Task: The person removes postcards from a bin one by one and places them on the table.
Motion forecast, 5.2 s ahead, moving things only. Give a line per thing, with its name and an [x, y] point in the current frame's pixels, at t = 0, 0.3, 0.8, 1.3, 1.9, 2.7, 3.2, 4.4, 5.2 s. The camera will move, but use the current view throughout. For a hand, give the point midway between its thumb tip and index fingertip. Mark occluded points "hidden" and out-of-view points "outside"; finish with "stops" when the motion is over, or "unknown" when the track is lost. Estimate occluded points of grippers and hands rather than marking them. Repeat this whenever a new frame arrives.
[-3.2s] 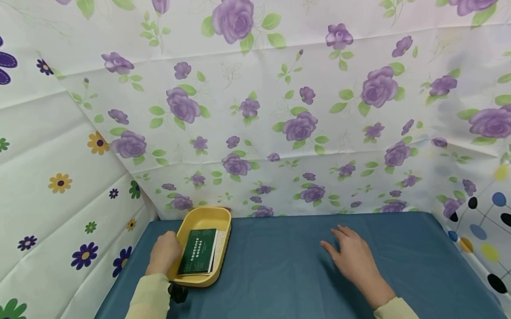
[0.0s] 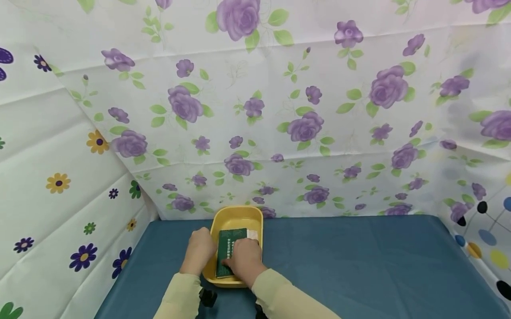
green postcard with small white text: [232, 253] [235, 253] [236, 253] [235, 251] [236, 250] [245, 243] [263, 226] [286, 232] [284, 246]
right hand: [230, 258] [231, 257] [232, 256] [237, 246] [240, 246] [253, 233] [273, 223] [292, 230] [289, 245]

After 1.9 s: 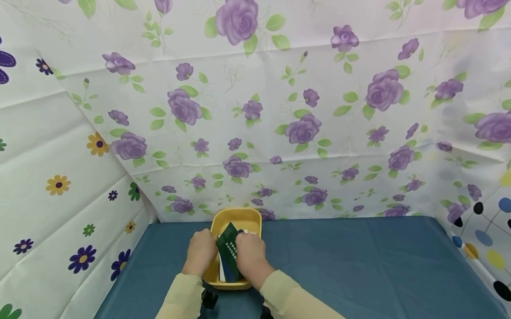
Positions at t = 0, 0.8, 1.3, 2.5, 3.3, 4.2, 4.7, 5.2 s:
green postcard with small white text: [235, 252] [243, 245] [262, 227] [285, 233] [282, 248] [283, 253] stops
right hand: [238, 247] [252, 234] [271, 224] [291, 231] [288, 246] stops

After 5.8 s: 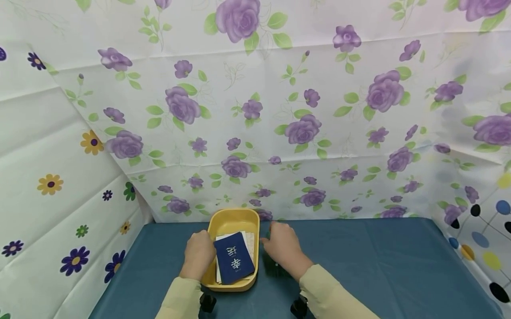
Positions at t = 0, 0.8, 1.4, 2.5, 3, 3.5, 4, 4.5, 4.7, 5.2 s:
blue postcard with white characters: [234, 258] [233, 258] [232, 259] [234, 258] [236, 256] [243, 244] [256, 236] [279, 231] [285, 232] [296, 243]
right hand: [261, 236] [228, 244] [228, 255] [235, 248] [240, 247] [250, 233] [262, 230] [283, 223] [290, 225] [302, 236]

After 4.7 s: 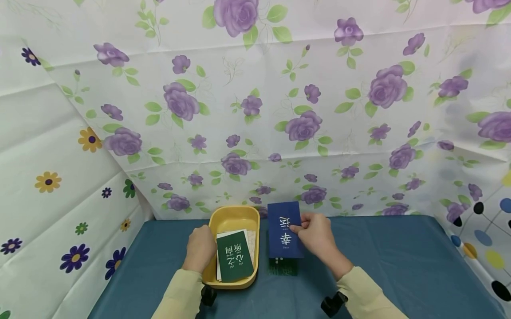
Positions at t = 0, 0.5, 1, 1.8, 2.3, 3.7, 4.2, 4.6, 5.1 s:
blue postcard with white characters: [285, 229] [296, 240] [295, 247] [295, 252] stops
right hand: [290, 223] [302, 234] [301, 240] [300, 247] [299, 249] [252, 230] [231, 243] [228, 250] [228, 251]

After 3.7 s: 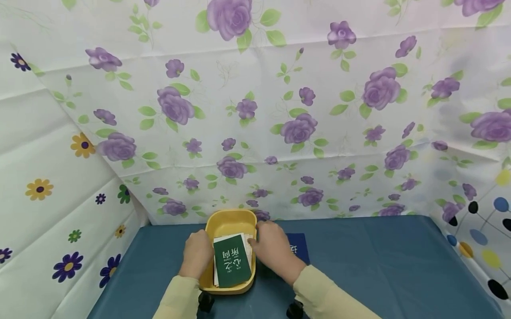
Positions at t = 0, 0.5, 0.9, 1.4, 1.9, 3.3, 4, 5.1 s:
green postcard with large white characters: [232, 261] [232, 261] [231, 260] [232, 261] [231, 260] [230, 258] [232, 251] [259, 227]
right hand: [249, 233] [228, 247] [225, 254] [225, 255] [225, 257] [234, 251] [236, 246] [267, 226]

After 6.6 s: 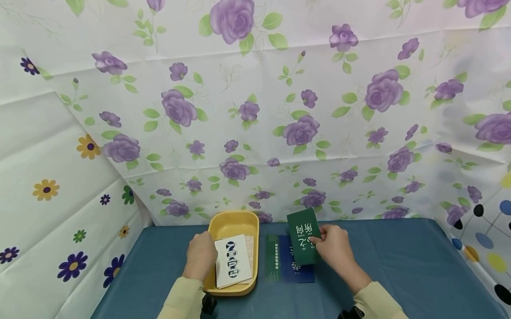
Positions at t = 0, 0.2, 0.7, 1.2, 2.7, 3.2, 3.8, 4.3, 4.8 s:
green postcard with large white characters: [305, 237] [308, 242] [310, 251] [309, 254] stops
right hand: [312, 235] [315, 241] [315, 249] [314, 252] [314, 257] [314, 258] [309, 252] [281, 230] [249, 234]

